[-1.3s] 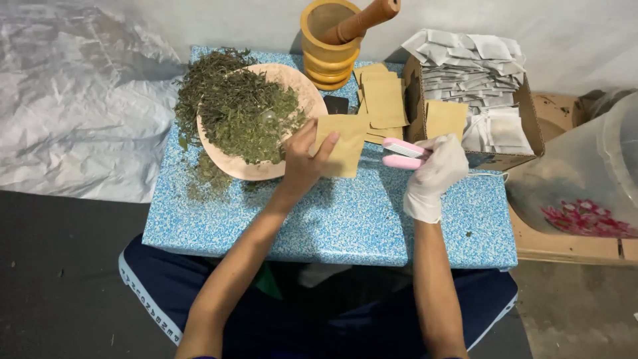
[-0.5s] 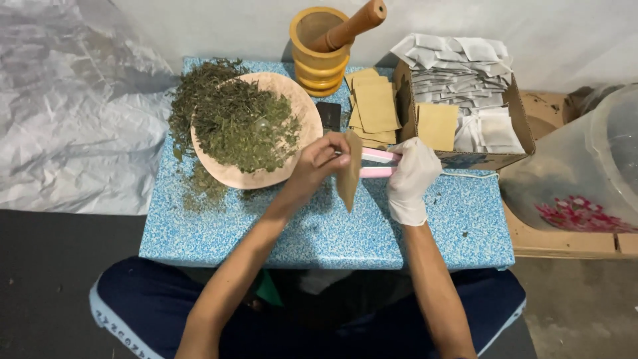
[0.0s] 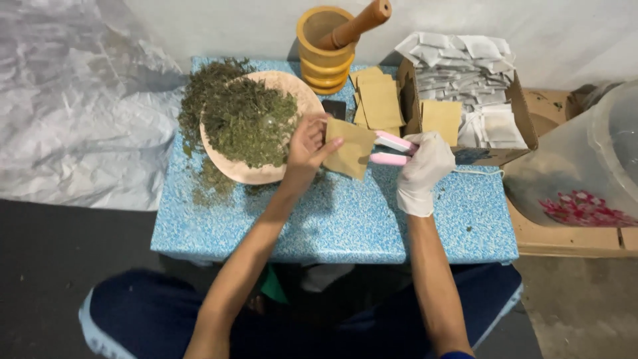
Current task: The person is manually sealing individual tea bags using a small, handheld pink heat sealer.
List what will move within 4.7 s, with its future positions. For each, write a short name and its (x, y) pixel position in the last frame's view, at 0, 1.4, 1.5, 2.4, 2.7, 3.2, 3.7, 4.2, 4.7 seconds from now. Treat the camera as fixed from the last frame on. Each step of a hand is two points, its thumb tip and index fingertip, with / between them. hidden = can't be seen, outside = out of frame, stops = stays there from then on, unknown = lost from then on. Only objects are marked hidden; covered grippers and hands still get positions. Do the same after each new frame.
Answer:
pink handheld heat sealer: (398, 151) (378, 132) (372, 133) (368, 141) (367, 140) (357, 147) (356, 147) (368, 145) (370, 144)
tan paper tea pouch: (348, 149) (353, 146) (352, 146) (356, 152) (355, 152) (354, 158) (352, 162) (357, 159) (357, 156)
left hand: (344, 140)/(328, 116) (351, 142)/(335, 142) (350, 143)/(336, 144) (354, 152)/(344, 149) (356, 149)/(346, 147) (362, 155)/(354, 152) (364, 152)/(354, 152) (361, 149)/(359, 149) (363, 148)/(359, 148)
right hand: (416, 147)/(407, 146) (397, 119)/(391, 129) (388, 118)/(387, 128) (388, 123)/(385, 137) (391, 121)/(386, 137) (377, 128)/(370, 142) (369, 132)/(372, 142) (369, 137)/(387, 137) (368, 140)/(389, 135)

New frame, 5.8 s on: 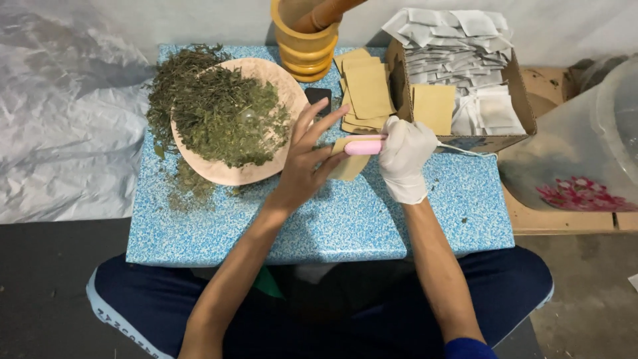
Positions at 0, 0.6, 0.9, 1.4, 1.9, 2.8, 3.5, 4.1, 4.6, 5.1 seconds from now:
pink handheld heat sealer: (368, 146) (370, 146) (372, 144) (374, 143) (378, 143) (389, 138) (391, 132) (362, 142) (359, 143) (357, 145)
tan paper tea pouch: (351, 160) (350, 159) (349, 158) (347, 158) (344, 156) (339, 152) (322, 134) (349, 158) stops
left hand: (353, 151)/(346, 155) (352, 150)/(342, 155) (352, 150)/(341, 156) (348, 149)/(341, 153) (344, 149)/(340, 149) (337, 142)/(335, 142) (302, 127)/(317, 125) (338, 148)/(343, 146) (343, 149)/(342, 153) (350, 155)/(345, 152)
right hand: (364, 144)/(388, 133) (366, 145)/(390, 134) (369, 144)/(394, 134) (385, 129)/(394, 135) (388, 129)/(399, 135) (412, 122)/(406, 131) (395, 121)/(404, 127) (380, 145)/(375, 134) (379, 139)/(373, 139) (382, 133)/(372, 141)

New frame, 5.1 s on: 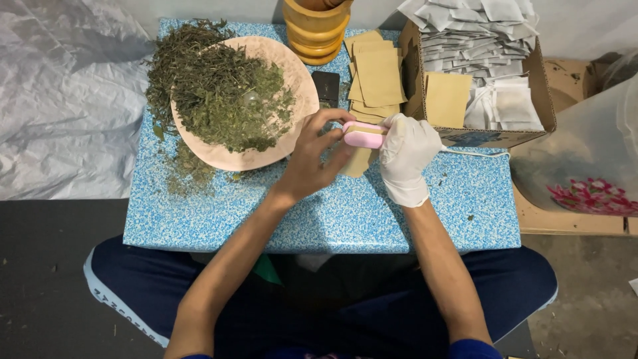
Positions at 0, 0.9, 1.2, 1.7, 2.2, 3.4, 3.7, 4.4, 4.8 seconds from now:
pink handheld heat sealer: (367, 135) (357, 145) (355, 144) (353, 145) (355, 146) (361, 146) (357, 149) (369, 142) (373, 139)
tan paper tea pouch: (358, 154) (350, 162) (349, 162) (350, 163) (346, 161) (350, 160) (349, 163) (358, 157) (359, 155)
right hand: (395, 123)/(383, 130) (378, 144)/(379, 142) (375, 144)/(381, 142) (375, 136)/(379, 143) (371, 139)/(377, 139) (387, 120)/(371, 138) (383, 123)/(377, 140) (381, 123)/(394, 133) (398, 116)/(398, 131)

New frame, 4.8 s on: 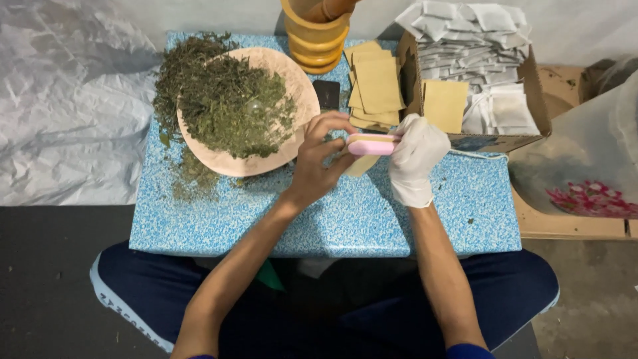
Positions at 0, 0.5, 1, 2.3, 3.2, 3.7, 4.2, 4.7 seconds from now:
pink handheld heat sealer: (375, 145) (380, 145) (382, 146) (391, 145) (406, 143) (425, 138) (414, 139) (414, 138)
tan paper tea pouch: (362, 160) (361, 157) (361, 158) (358, 156) (352, 149) (322, 136) (315, 134) (310, 142)
left hand: (366, 150)/(358, 150) (366, 150)/(355, 152) (367, 151)/(352, 154) (364, 148)/(350, 151) (357, 144)/(344, 147) (316, 121)/(321, 128) (298, 132)/(332, 100) (295, 133)/(330, 119)
right hand: (399, 122)/(399, 136) (416, 116)/(397, 139) (426, 116)/(400, 141) (433, 116)/(407, 141) (440, 116)/(424, 137) (468, 120)/(439, 135) (450, 121)/(432, 138) (448, 121)/(430, 136)

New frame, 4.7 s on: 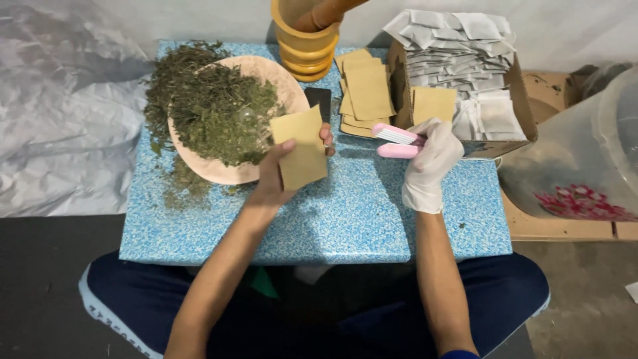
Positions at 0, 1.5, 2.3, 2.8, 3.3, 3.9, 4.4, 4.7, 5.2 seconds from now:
pink handheld heat sealer: (402, 143) (379, 146) (366, 140) (366, 141) (364, 139) (362, 144) (351, 148) (349, 145) (361, 139)
tan paper tea pouch: (300, 148) (341, 152) (353, 159) (348, 159) (348, 157) (347, 163) (339, 165) (340, 164) (347, 158)
left hand: (285, 138)/(320, 124) (333, 143)/(329, 140) (340, 148)/(343, 149) (340, 143)/(343, 145) (339, 142)/(341, 146) (347, 156)/(345, 147) (345, 153)/(346, 155) (346, 150)/(347, 154) (348, 146)/(345, 147)
right hand: (434, 126)/(417, 140) (423, 138)/(389, 138) (390, 133)/(382, 131) (385, 128)/(379, 131) (398, 127)/(378, 132) (388, 132)/(375, 139) (378, 130)/(368, 145) (372, 127)/(372, 144) (394, 114)/(380, 134)

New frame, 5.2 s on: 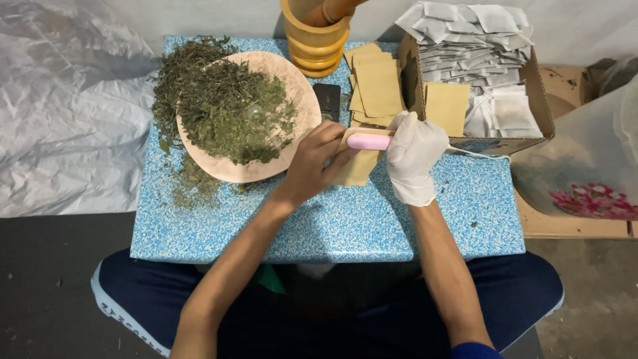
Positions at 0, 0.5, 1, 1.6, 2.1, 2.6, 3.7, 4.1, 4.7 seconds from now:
pink handheld heat sealer: (372, 140) (376, 140) (380, 137) (385, 135) (392, 130) (394, 127) (388, 131) (392, 128) (417, 122)
tan paper tea pouch: (357, 160) (357, 161) (356, 160) (355, 159) (350, 156) (348, 152) (345, 153) (342, 150) (324, 135)
left hand: (358, 148)/(355, 148) (360, 146)/(360, 148) (360, 145)/(354, 151) (358, 143)/(344, 156) (350, 138)/(344, 149) (345, 136)/(341, 144) (343, 134)/(337, 144) (340, 130)/(336, 144) (318, 117)/(320, 128)
right hand: (406, 114)/(391, 134) (410, 116)/(396, 133) (417, 115)/(402, 132) (415, 131)/(409, 131) (417, 136)/(413, 127) (419, 129)/(417, 124) (417, 129)/(412, 127) (430, 110)/(415, 127) (444, 115)/(441, 119)

